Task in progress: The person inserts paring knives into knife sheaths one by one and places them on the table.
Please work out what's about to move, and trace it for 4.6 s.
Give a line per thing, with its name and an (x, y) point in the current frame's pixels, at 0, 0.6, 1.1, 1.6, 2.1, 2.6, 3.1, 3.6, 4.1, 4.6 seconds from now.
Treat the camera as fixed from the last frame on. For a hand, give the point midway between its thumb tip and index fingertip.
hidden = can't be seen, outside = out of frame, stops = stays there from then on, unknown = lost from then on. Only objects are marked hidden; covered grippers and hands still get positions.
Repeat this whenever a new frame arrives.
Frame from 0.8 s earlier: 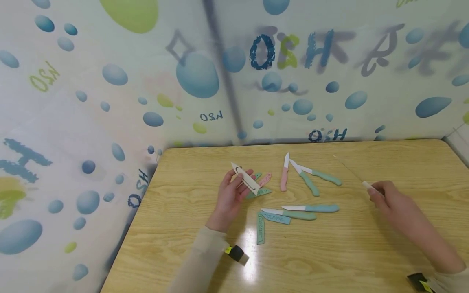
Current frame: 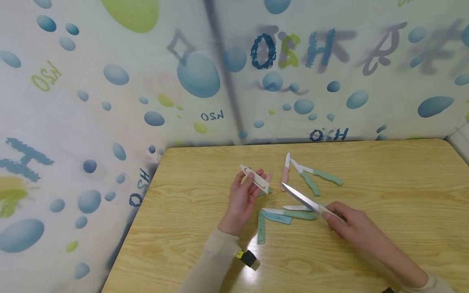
large cream-handled knife: (320, 209) (313, 214) (312, 214) (308, 206) (304, 203) (302, 202) (301, 200) (300, 200) stops
cream knife sheath: (256, 179) (259, 180) (260, 180) (264, 179) (266, 180) (267, 181) (269, 181) (270, 182) stops
left hand: (247, 171) (251, 172) (253, 172) (259, 173) (261, 174) (262, 174) (264, 175) stops
right hand: (319, 215) (312, 219) (311, 219) (307, 210) (302, 207) (300, 207) (299, 206) (298, 205) (296, 203) (295, 202)

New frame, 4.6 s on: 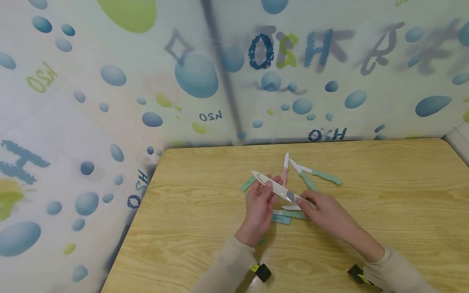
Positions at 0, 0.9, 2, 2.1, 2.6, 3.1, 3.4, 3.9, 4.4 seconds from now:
large cream-handled knife: (296, 199) (294, 197) (294, 196) (293, 196) (298, 193) (325, 192) (344, 187) (369, 186) (380, 184)
cream knife sheath: (271, 185) (273, 184) (274, 183) (274, 183) (278, 183) (306, 178) (326, 174) (351, 171) (363, 169)
left hand: (266, 178) (268, 177) (271, 177) (270, 177) (273, 178) (255, 177) (246, 176) (241, 176) (237, 176)
right hand: (293, 203) (291, 201) (291, 198) (293, 198) (302, 198) (327, 198) (347, 194) (371, 192) (383, 190)

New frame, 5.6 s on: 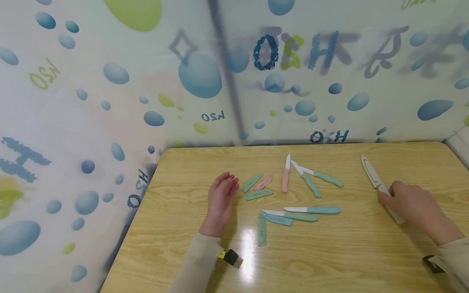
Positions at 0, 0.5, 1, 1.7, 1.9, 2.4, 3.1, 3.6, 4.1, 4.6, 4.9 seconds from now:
green knife sheath: (259, 195) (259, 195) (259, 195) (259, 195) (259, 195) (259, 195) (260, 194) (260, 189) (256, 182) (250, 185) (249, 186)
left hand: (226, 176) (229, 176) (234, 176) (254, 180) (258, 183) (258, 191) (259, 194) (259, 190) (253, 176) (245, 178) (244, 179)
right hand: (385, 200) (386, 196) (384, 187) (365, 189) (361, 190) (356, 193) (355, 194) (354, 194) (355, 196) (353, 196) (340, 197)

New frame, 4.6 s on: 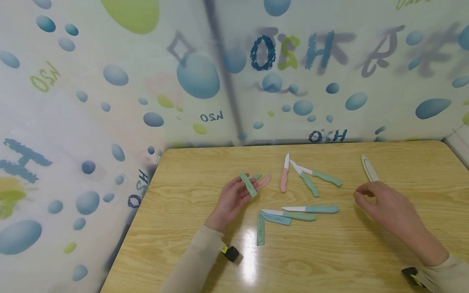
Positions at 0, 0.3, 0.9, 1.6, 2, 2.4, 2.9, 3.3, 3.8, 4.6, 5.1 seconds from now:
green knife sheath: (248, 185) (248, 186) (244, 186) (243, 188) (243, 187) (243, 189) (244, 189) (246, 189) (250, 188) (265, 187) (266, 186)
green-handled paring knife: (289, 214) (289, 214) (289, 214) (289, 214) (289, 214) (289, 214) (304, 203) (310, 197) (309, 202) (303, 211) (303, 210)
left hand: (244, 178) (243, 179) (240, 180) (238, 181) (239, 182) (239, 182) (240, 182) (241, 182) (247, 181) (261, 181) (262, 180)
right hand: (351, 195) (338, 196) (299, 212) (287, 217) (288, 217) (290, 217) (301, 207) (307, 200) (302, 204) (295, 212) (296, 212)

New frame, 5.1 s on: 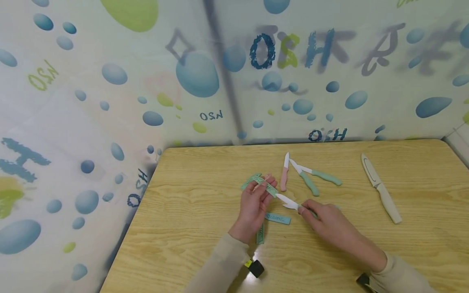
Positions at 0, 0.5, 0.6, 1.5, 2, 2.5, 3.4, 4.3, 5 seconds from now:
green knife sheath: (266, 186) (266, 185) (266, 185) (269, 186) (270, 186) (273, 187) (276, 189) stops
green-handled paring knife: (303, 209) (301, 207) (301, 206) (298, 205) (298, 204) (297, 203) (296, 201) (295, 200) (291, 200)
left hand: (261, 179) (261, 179) (261, 179) (265, 179) (266, 179) (269, 180) (273, 183) (276, 184) (271, 182)
right hand: (296, 212) (293, 208) (293, 208) (290, 206) stops

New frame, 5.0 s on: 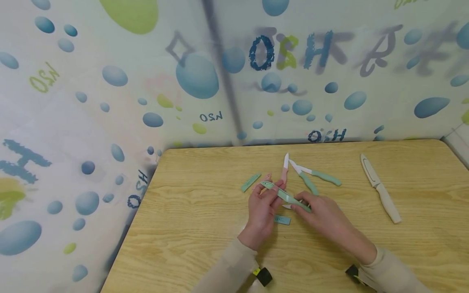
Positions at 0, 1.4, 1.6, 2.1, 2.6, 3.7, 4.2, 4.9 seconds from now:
green knife sheath: (276, 190) (321, 171) (331, 171) (350, 167) (356, 171) stops
green-handled paring knife: (291, 200) (338, 186) (347, 186) (359, 183) (365, 187) stops
left hand: (271, 183) (251, 179) (245, 179) (236, 180) (235, 181) (231, 183) (233, 181) (254, 176)
right hand: (290, 204) (335, 190) (343, 188) (356, 191) (363, 195) (363, 196) (361, 185) (346, 188)

